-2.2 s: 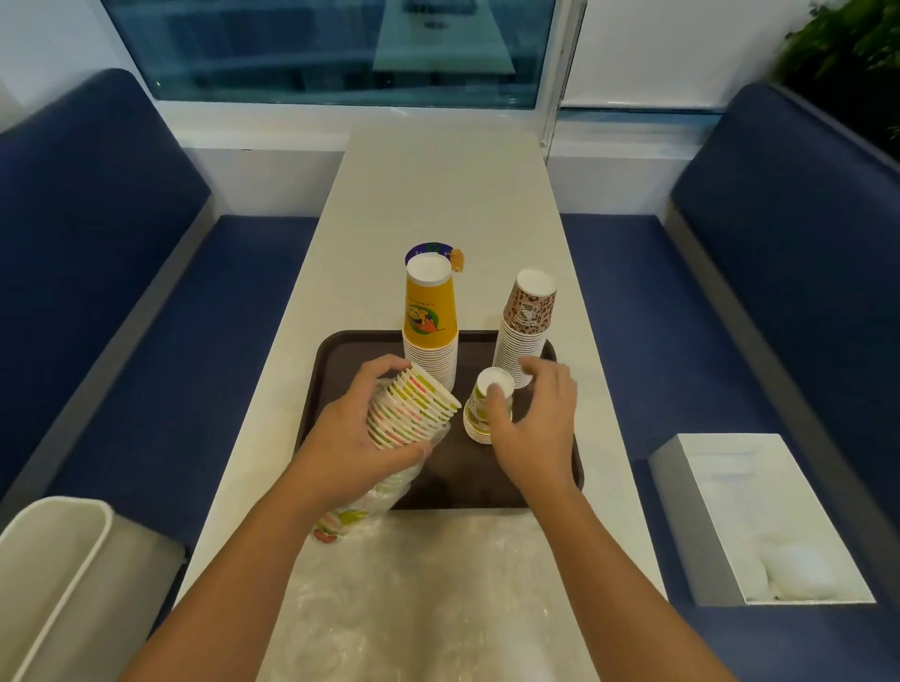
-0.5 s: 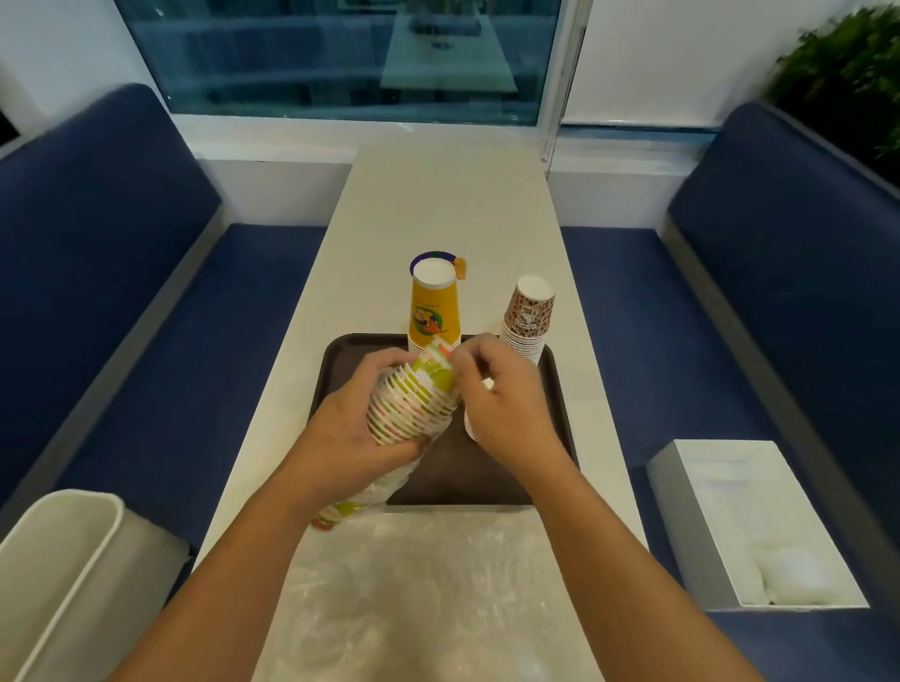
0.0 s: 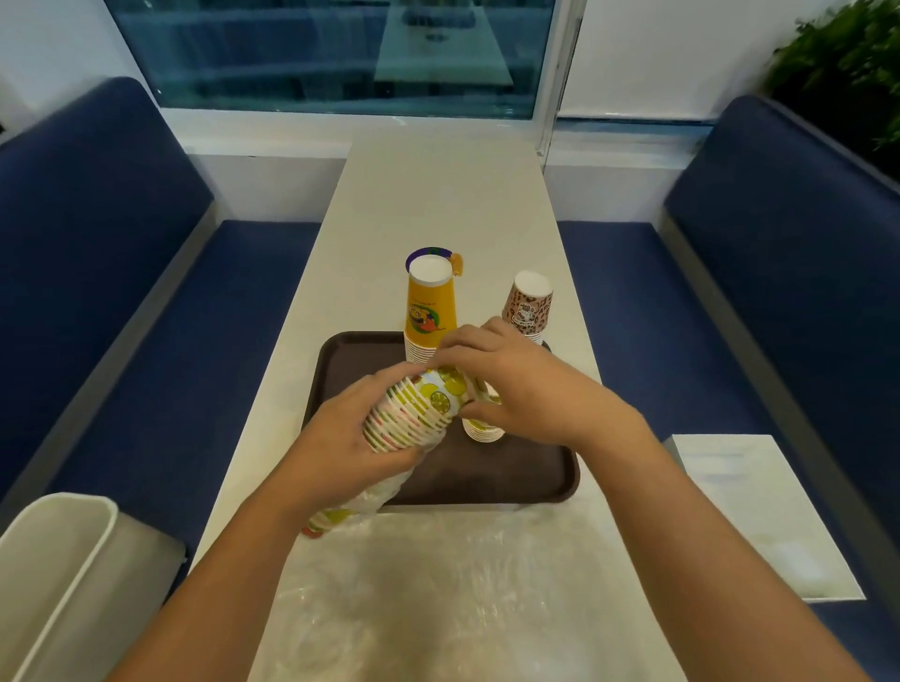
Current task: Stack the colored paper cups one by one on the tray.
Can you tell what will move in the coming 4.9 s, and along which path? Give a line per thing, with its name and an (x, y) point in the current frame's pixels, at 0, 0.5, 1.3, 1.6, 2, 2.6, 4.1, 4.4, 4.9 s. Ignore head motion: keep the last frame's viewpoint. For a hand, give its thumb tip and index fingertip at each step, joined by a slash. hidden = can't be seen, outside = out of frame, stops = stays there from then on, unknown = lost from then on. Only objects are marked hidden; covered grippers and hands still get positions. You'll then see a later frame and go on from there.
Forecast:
fruit-print paper cup: (447, 387) (494, 365) (484, 426) (484, 426) (484, 426) hidden hidden hidden hidden
fruit-print paper cup: hidden hidden hidden (440, 378) (486, 349) (484, 387) hidden hidden hidden
left hand: (434, 449)/(423, 365) (432, 428)/(416, 349) (445, 458)/(420, 369) (438, 452)/(420, 364) (436, 442)/(400, 340) (443, 444)/(409, 375) (429, 439)/(394, 366) (442, 433)/(414, 360) (435, 451)/(412, 375)
right hand: (457, 407)/(427, 356) (485, 396)/(511, 367) (432, 393)/(423, 397) (459, 378)/(443, 336) (474, 378)/(503, 321) (471, 404)/(515, 372) (477, 390)/(518, 355) (430, 395)/(422, 400) (478, 408)/(423, 359)

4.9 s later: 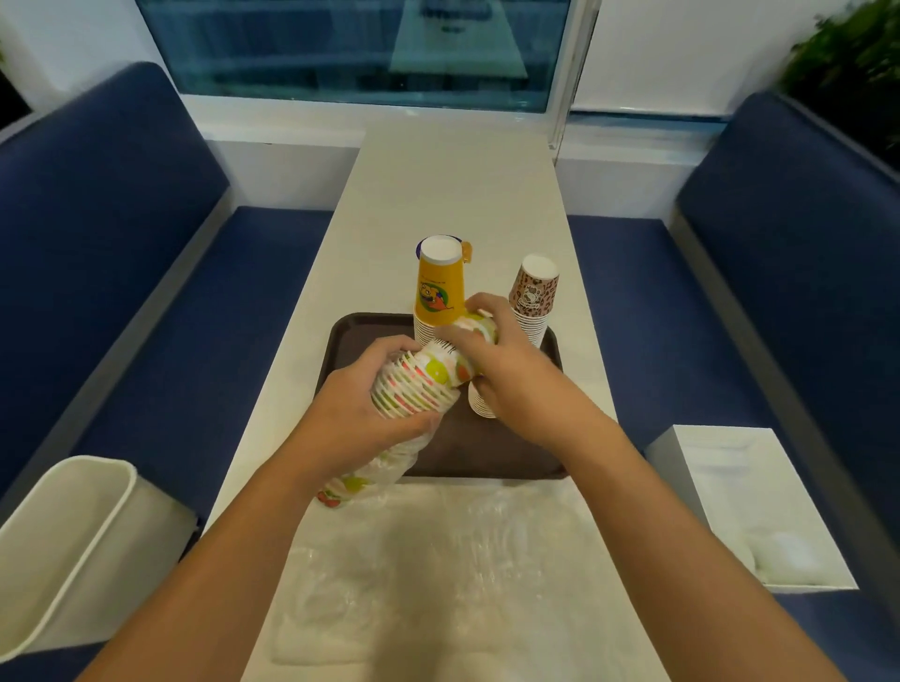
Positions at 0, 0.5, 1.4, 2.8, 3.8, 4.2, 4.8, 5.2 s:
clear plastic sleeve of fruit-print cups: (404, 404) (408, 388) (400, 394) (433, 380) (422, 358) (416, 371) (417, 367) (410, 374)
fruit-print paper cup: (456, 352) (505, 366) hidden hidden hidden hidden hidden hidden
fruit-print paper cup: hidden hidden (443, 344) (509, 360) (509, 360) (509, 360) hidden hidden
fruit-print paper cup: hidden hidden hidden hidden hidden (453, 335) (505, 351) hidden
left hand: (442, 416)/(422, 344) (445, 408)/(411, 341) (442, 408)/(424, 339) (468, 334)/(418, 280) (459, 368)/(417, 291) (450, 397)/(426, 319) (447, 391)/(406, 322) (448, 402)/(416, 329)
right hand: (483, 381)/(432, 330) (482, 389)/(521, 351) (475, 389)/(422, 315) (401, 419)/(432, 351) (459, 328)/(463, 287) (467, 371)/(429, 288) (478, 375)/(520, 339) (439, 335)/(440, 331)

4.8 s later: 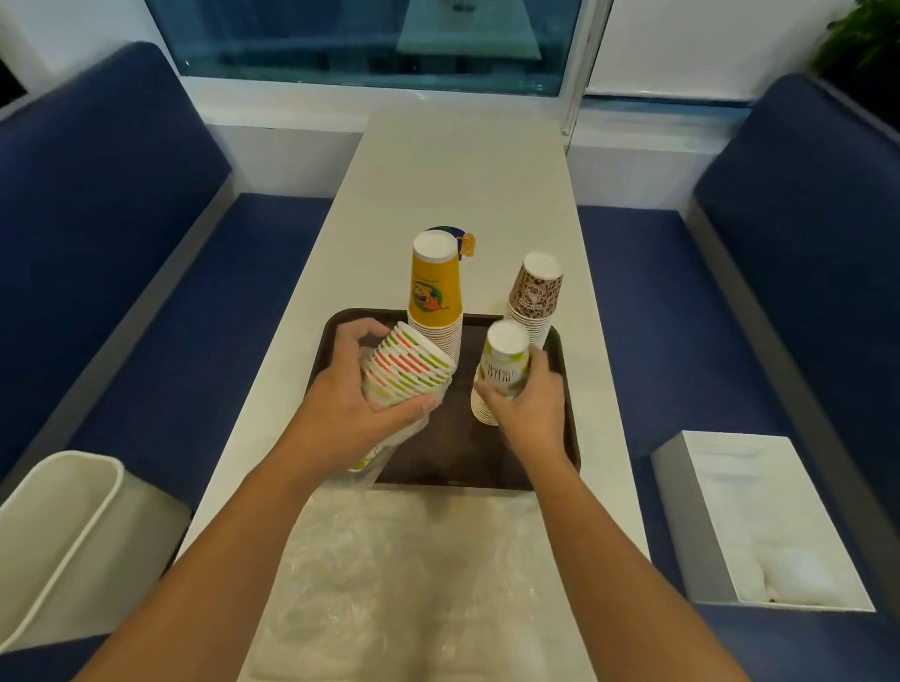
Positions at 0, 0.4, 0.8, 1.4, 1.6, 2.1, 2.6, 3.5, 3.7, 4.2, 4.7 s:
clear plastic sleeve of fruit-print cups: (402, 377) (395, 383) (388, 389) (391, 375) (397, 378) (383, 388) (380, 391) (384, 383) (376, 391) (377, 386) (401, 370)
fruit-print paper cup: hidden hidden (426, 348) (508, 343) (493, 358) (488, 346) hidden hidden hidden hidden hidden
fruit-print paper cup: hidden hidden hidden hidden hidden hidden (437, 347) (495, 337) (495, 337) (495, 337) hidden
fruit-print paper cup: hidden hidden hidden hidden hidden hidden hidden hidden (406, 368) (456, 312) (496, 346)
left hand: (433, 403)/(391, 327) (434, 415)/(402, 334) (425, 424)/(394, 335) (424, 401)/(383, 322) (429, 406)/(391, 332) (427, 421)/(387, 343) (420, 422)/(388, 330) (421, 415)/(395, 338) (418, 425)/(389, 343) (417, 413)/(388, 336) (436, 392)/(410, 320)
right hand: (474, 380)/(519, 342) (426, 343)/(429, 336) (436, 346)/(428, 296) (473, 369)/(521, 335) (457, 380)/(508, 345) (402, 361)/(402, 372) (470, 371)/(451, 302) (407, 353)/(404, 366) (411, 349)/(414, 369) (485, 352)/(466, 282) (471, 368)/(512, 327)

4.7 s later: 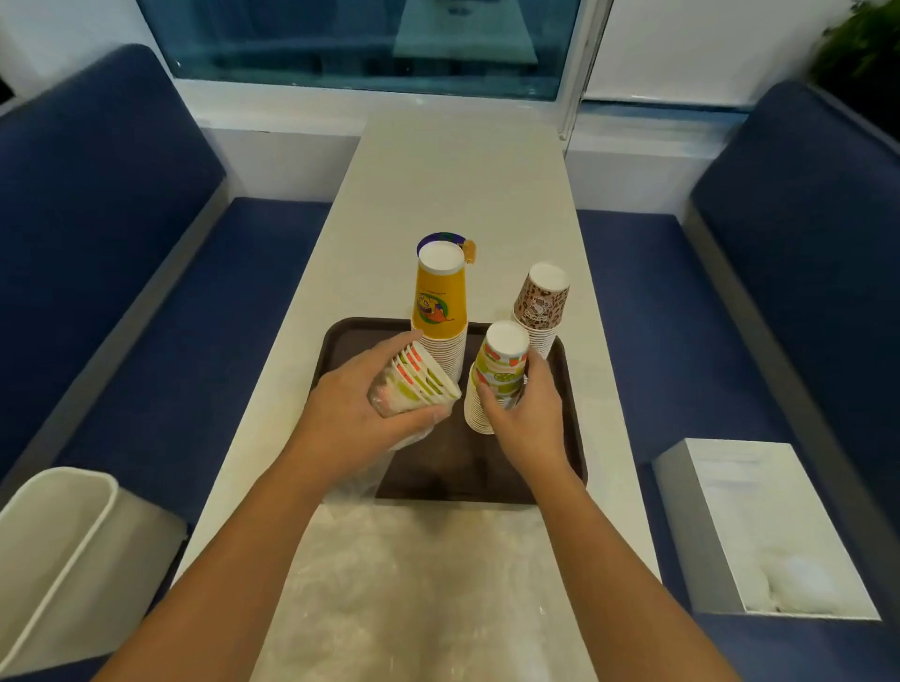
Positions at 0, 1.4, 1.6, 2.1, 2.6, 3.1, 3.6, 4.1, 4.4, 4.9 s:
clear plastic sleeve of fruit-print cups: (408, 387) (365, 412) (379, 399) (375, 404) (367, 411) (384, 399) (394, 398) (384, 425) (386, 423) (397, 396)
fruit-print paper cup: (502, 359) (492, 383) hidden hidden hidden hidden hidden hidden hidden hidden
fruit-print paper cup: hidden (510, 319) (508, 344) (489, 395) (489, 395) (489, 395) hidden hidden hidden hidden
fruit-print paper cup: hidden hidden hidden hidden (415, 371) (526, 315) (503, 340) hidden hidden hidden
fruit-print paper cup: hidden hidden hidden hidden hidden hidden hidden (442, 374) (453, 346) (501, 353)
left hand: (444, 410)/(416, 335) (410, 435)/(369, 336) (420, 422)/(381, 341) (423, 427)/(390, 339) (409, 436)/(388, 346) (426, 419)/(388, 329) (441, 424)/(406, 342) (429, 443)/(405, 358) (428, 436)/(397, 338) (437, 414)/(395, 339)
right hand: (477, 382)/(518, 339) (494, 340)/(541, 276) (484, 361)/(529, 321) (410, 365)/(402, 380) (443, 408)/(414, 301) (496, 333)/(549, 290) (436, 368)/(431, 362) (452, 389)/(439, 329) (485, 369)/(479, 303) (475, 370)/(526, 324)

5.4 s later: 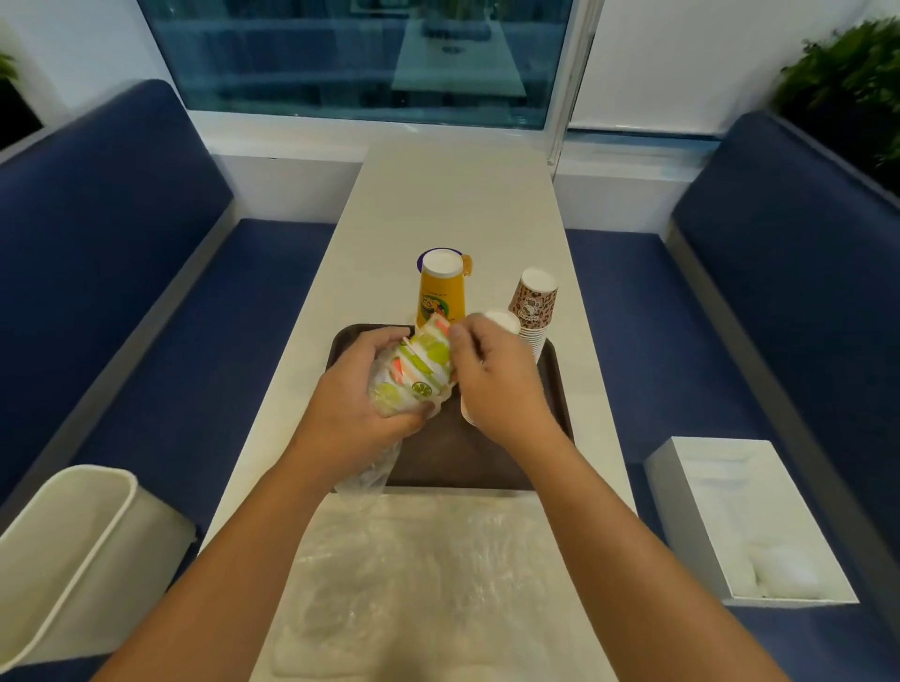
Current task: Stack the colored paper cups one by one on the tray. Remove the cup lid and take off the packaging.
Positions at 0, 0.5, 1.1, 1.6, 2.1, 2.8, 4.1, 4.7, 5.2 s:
clear plastic sleeve of fruit-print cups: (401, 391) (393, 383) (404, 378) (387, 395) (393, 390) (445, 411) (516, 559) (460, 566) (462, 561)
fruit-print paper cup: (429, 349) (460, 315) (498, 341) (495, 346) (492, 353) hidden hidden hidden hidden
fruit-print paper cup: hidden (399, 369) (416, 361) (433, 340) (516, 287) (495, 338) stops
left hand: (439, 405)/(411, 333) (426, 399)/(406, 320) (443, 387)/(405, 327) (432, 383)/(410, 324) (439, 376)/(408, 296) (460, 448)/(452, 329) (377, 585)/(377, 527) (378, 573)/(374, 503) (391, 367)/(337, 311)
right hand: (453, 327)/(450, 353) (484, 338)/(482, 277) (480, 343)/(522, 305) (449, 325)/(450, 322) (476, 309)/(526, 262) (480, 395)/(463, 422) (404, 571)/(419, 514) (513, 544)/(530, 500) (502, 384)/(551, 339)

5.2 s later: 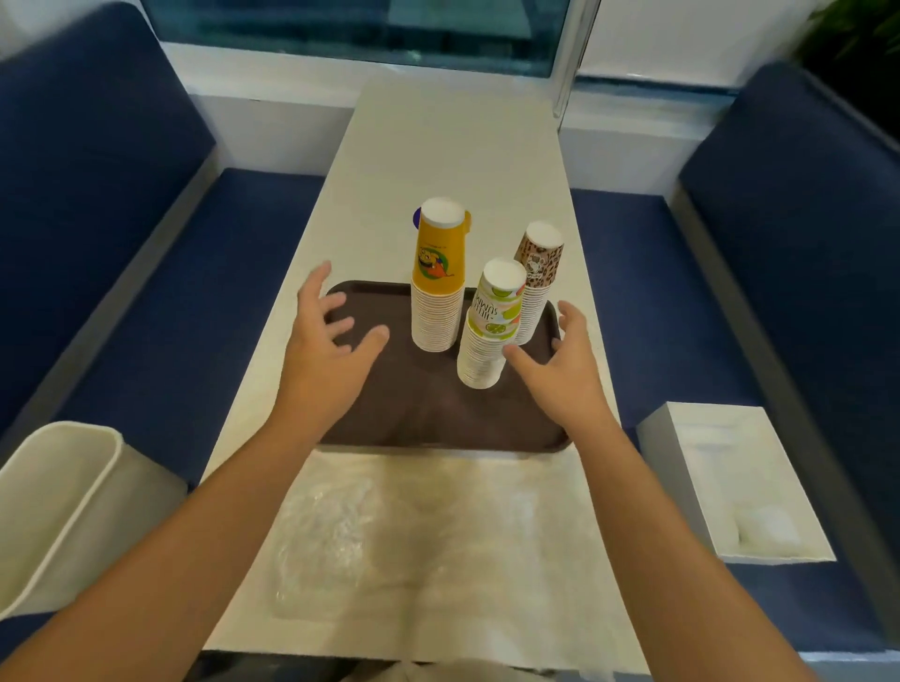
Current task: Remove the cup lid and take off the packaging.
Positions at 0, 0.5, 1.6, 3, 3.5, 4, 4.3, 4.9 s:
plastic bag of cup lids: (769, 529) (769, 529) (769, 529) (769, 529) (776, 531) (841, 501) (849, 512) (551, 489)
left hand: (387, 323)/(329, 261) (453, 288)/(408, 234) (422, 390)/(404, 342) (812, 539)/(793, 469) (767, 529)/(747, 477) (818, 507)/(786, 464) (842, 481)/(824, 446) (528, 441)/(530, 425)
right hand: (503, 343)/(556, 298) (464, 346)/(503, 304) (492, 428)/(515, 388) (814, 549)/(849, 526) (765, 539)/(764, 506) (845, 529)/(866, 499) (836, 525)/(857, 492) (553, 475)/(572, 438)

